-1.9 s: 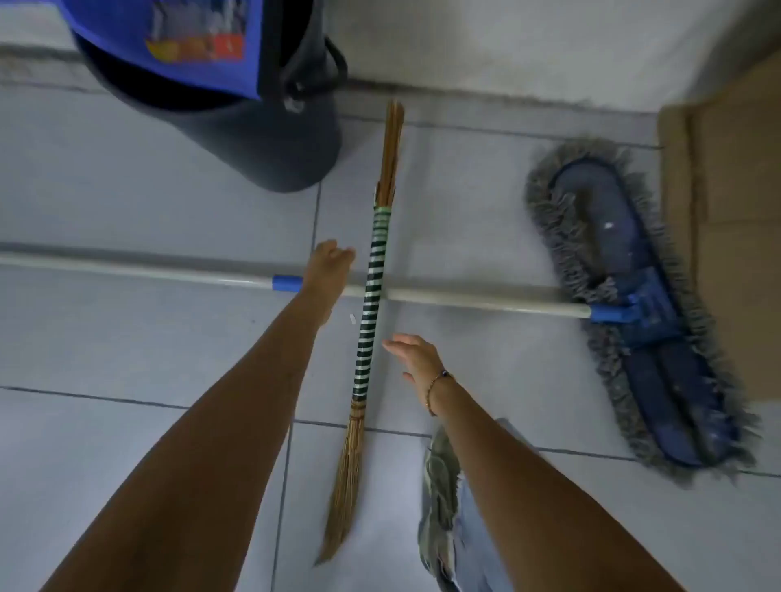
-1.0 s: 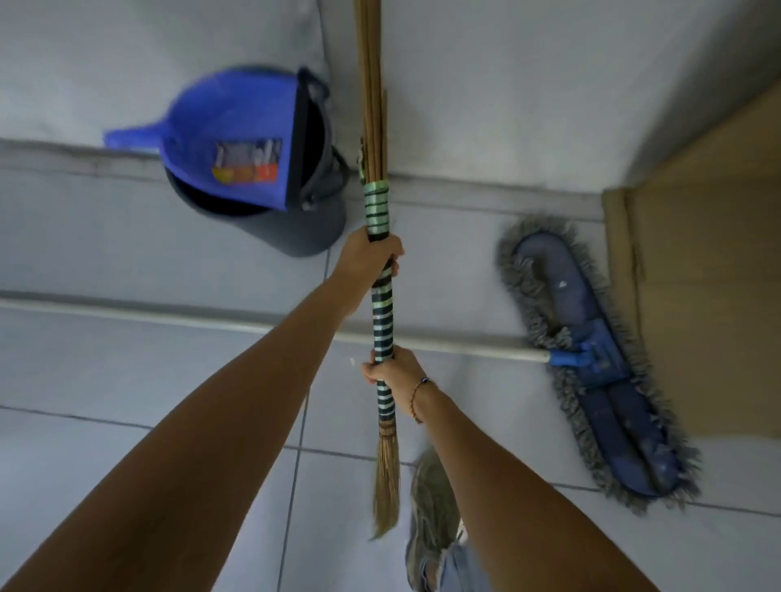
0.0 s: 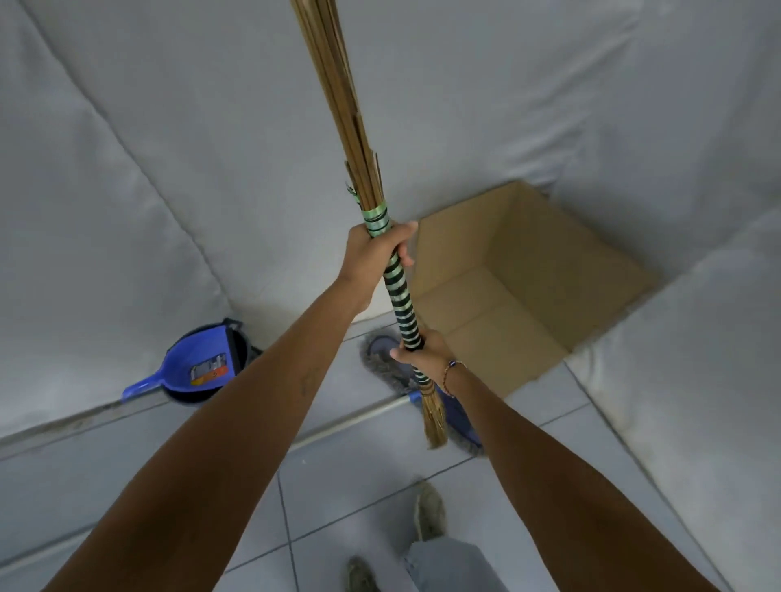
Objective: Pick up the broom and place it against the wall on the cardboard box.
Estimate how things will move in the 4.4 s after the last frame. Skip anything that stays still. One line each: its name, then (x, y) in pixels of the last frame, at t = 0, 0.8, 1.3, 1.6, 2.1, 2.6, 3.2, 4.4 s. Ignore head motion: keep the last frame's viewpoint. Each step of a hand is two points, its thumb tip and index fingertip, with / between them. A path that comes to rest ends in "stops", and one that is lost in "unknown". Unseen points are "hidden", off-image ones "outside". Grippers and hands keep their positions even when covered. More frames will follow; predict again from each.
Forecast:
straw broom with striped handle: (403, 305) (742, 265) (685, 197) (648, 176) (579, 145) (529, 186) (508, 214) (514, 216)
left hand: (414, 230)/(402, 246) outside (771, 94)/(757, 111) (728, 72)/(712, 82) (613, 57)/(599, 64) (551, 121)/(542, 122) (522, 164)/(513, 165) (497, 209)/(492, 210)
right hand: (395, 356)/(400, 353) (697, 320)/(716, 310) (654, 250)/(663, 241) (620, 223)/(626, 215) (571, 175)/(569, 173) (522, 208)/(524, 206) (505, 231)/(507, 230) (507, 219)/(501, 227)

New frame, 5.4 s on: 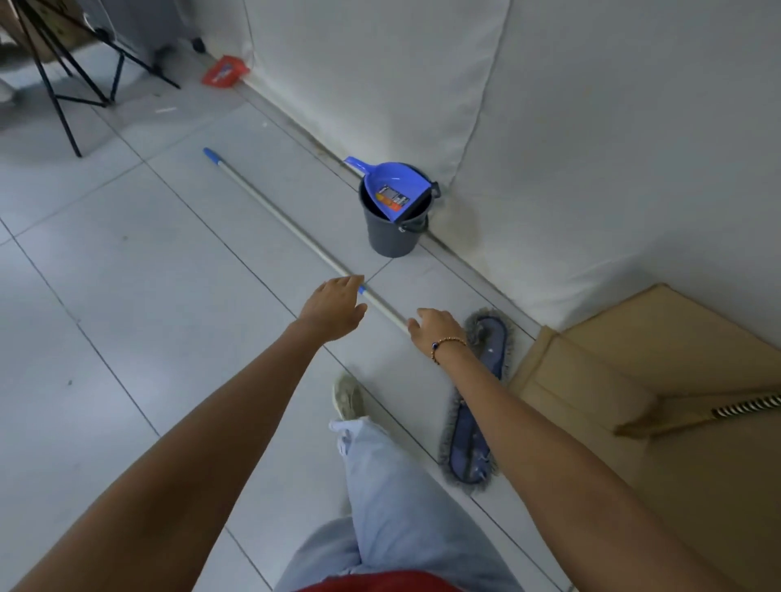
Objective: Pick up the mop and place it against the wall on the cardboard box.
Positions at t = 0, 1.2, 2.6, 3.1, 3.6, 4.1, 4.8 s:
blue flat mop with white pole: (378, 304) (370, 297) (415, 152) (512, 183) (649, 285) (742, 301) outside
left hand: (364, 304)/(359, 274) (323, 242)/(319, 249) outside outside outside outside outside
right hand: (413, 319)/(421, 323) (352, 292)/(365, 286) (414, 194)/(421, 193) (507, 217)/(508, 216) (619, 287)/(620, 306) (694, 299)/(698, 311) outside/(773, 332)

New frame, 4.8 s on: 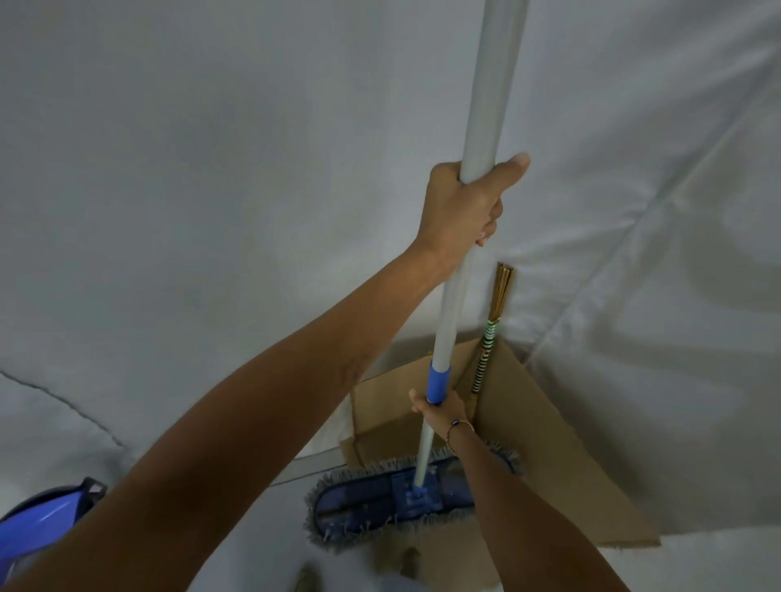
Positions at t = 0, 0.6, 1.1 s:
blue flat mop with white pole: (436, 394) (450, 360) (433, 355)
left hand: (520, 164)/(487, 200) (494, 178)/(480, 201) (469, 225)/(458, 242)
right hand: (412, 393)/(419, 407) (417, 373)/(422, 386) (407, 372)/(426, 373)

